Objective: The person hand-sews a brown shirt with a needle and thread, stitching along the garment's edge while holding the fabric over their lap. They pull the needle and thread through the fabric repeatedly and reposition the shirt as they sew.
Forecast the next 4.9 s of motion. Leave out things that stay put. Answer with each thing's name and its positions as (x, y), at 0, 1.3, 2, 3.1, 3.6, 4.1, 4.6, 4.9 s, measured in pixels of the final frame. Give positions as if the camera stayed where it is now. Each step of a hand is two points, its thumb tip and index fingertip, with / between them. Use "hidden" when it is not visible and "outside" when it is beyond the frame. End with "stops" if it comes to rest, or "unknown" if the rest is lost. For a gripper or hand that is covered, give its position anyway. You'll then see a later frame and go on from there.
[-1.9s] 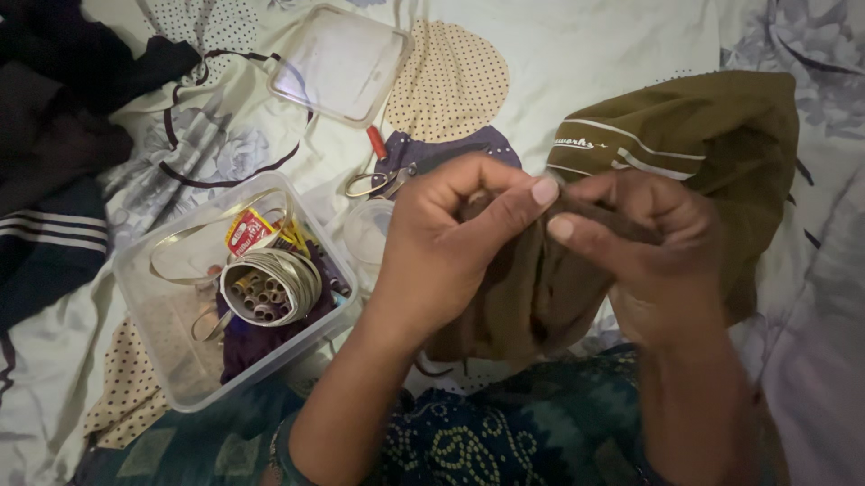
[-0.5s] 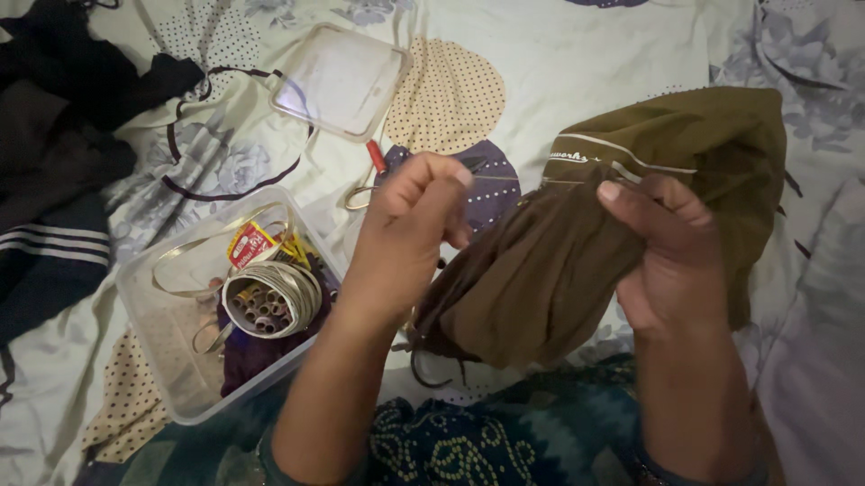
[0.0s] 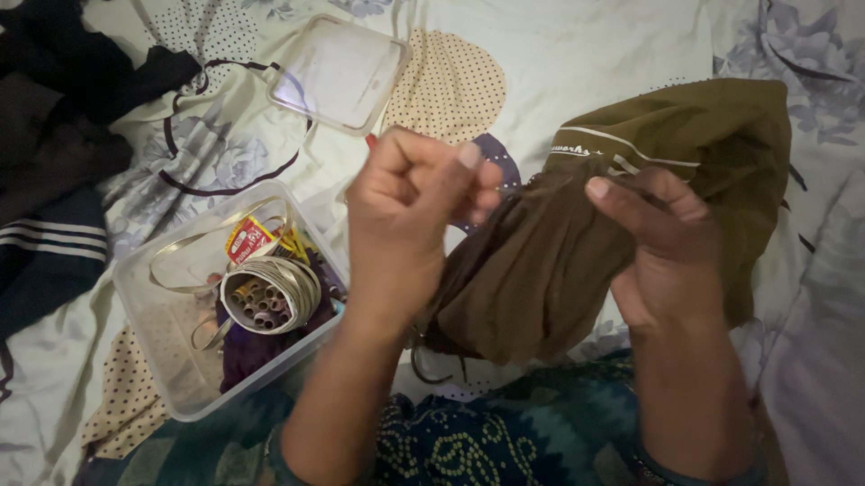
brown shirt: (557, 263) (566, 270) (567, 271) (568, 273) (564, 274) (550, 283) (535, 300) (532, 299)
sewing needle with thread: (492, 178) (550, 195) (554, 193) hidden (555, 200) (536, 189) (495, 199) (476, 203)
left hand: (466, 146)/(460, 159) (516, 216)/(545, 179) (526, 206)/(550, 175) (531, 216)/(551, 176) (543, 207)/(538, 183) (523, 195)/(528, 168) (502, 193)/(504, 194) (418, 143)/(437, 156)
right hand: (600, 189)/(619, 184) (586, 202)/(637, 226) (588, 197)/(618, 204) (580, 205)/(640, 233) (579, 198)/(634, 258) (552, 205)/(581, 244) (521, 254)/(590, 267) (525, 253)/(601, 264)

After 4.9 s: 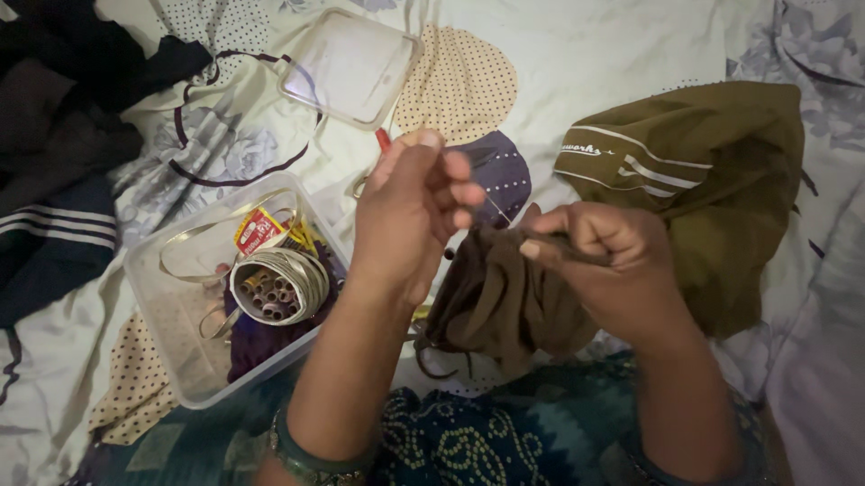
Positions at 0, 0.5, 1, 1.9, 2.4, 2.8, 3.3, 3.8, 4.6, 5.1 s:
brown shirt: (538, 294) (541, 287) (556, 280) (583, 283) (585, 278) (583, 278) (581, 278) (581, 282) (578, 287) (576, 288)
sewing needle with thread: (484, 197) (494, 194) (526, 206) (568, 193) (605, 215) (587, 224) (571, 224) (573, 222) (573, 229) (568, 222)
left hand: (427, 136)/(446, 150) (476, 160)/(481, 164) (514, 181)/(505, 173) (554, 189)/(549, 178) (584, 225)/(581, 208) (558, 214)/(583, 182) (542, 214)/(574, 190) (540, 218)/(582, 186) (533, 222)/(575, 191) (549, 205)/(572, 166)
right hand: (532, 248)/(608, 260) (546, 239)/(611, 254) (564, 222)/(628, 238) (583, 211)/(586, 181) (606, 205)/(609, 193) (601, 206)/(599, 192) (596, 209)/(588, 194) (600, 213)/(591, 194) (594, 226)/(576, 214) (585, 231)/(571, 213)

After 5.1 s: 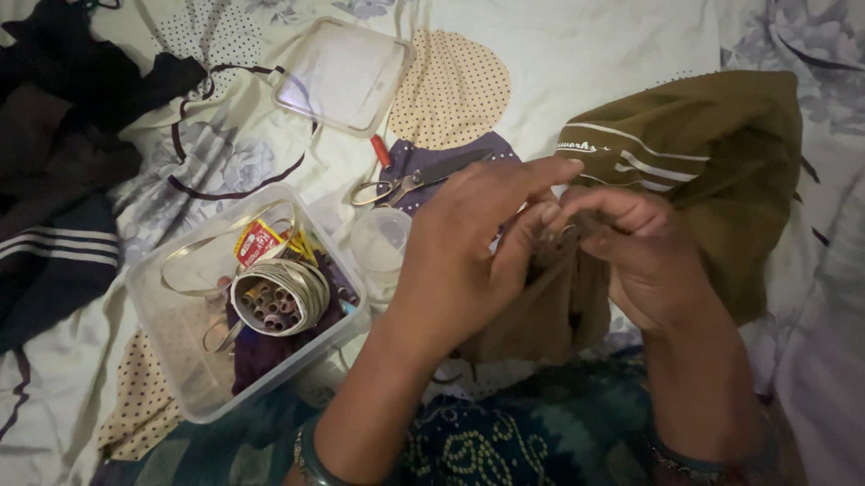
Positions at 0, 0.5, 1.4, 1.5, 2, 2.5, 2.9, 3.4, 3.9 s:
brown shirt: (574, 290) (570, 285) (577, 273) (577, 273) (572, 277) (580, 271) (569, 272) (556, 269) (572, 264)
sewing needle with thread: (562, 227) (558, 214) hidden hidden hidden (566, 190) (547, 208) (515, 190) (559, 184)
left hand: (542, 210)/(563, 171) (548, 197)/(541, 141) (547, 207)/(543, 185) (549, 209)/(545, 186) (543, 203)/(553, 185) (550, 192)/(544, 185) (525, 175)/(519, 177) (497, 162)/(483, 152) (549, 195)/(548, 171)
right hand: (581, 233)/(567, 215) (577, 226)/(563, 208) (577, 190)/(566, 189) (578, 190)/(568, 191) (566, 197)/(558, 199) (599, 179)/(591, 180) (589, 185)/(576, 178) (578, 193)/(564, 190) (590, 184)/(570, 178)

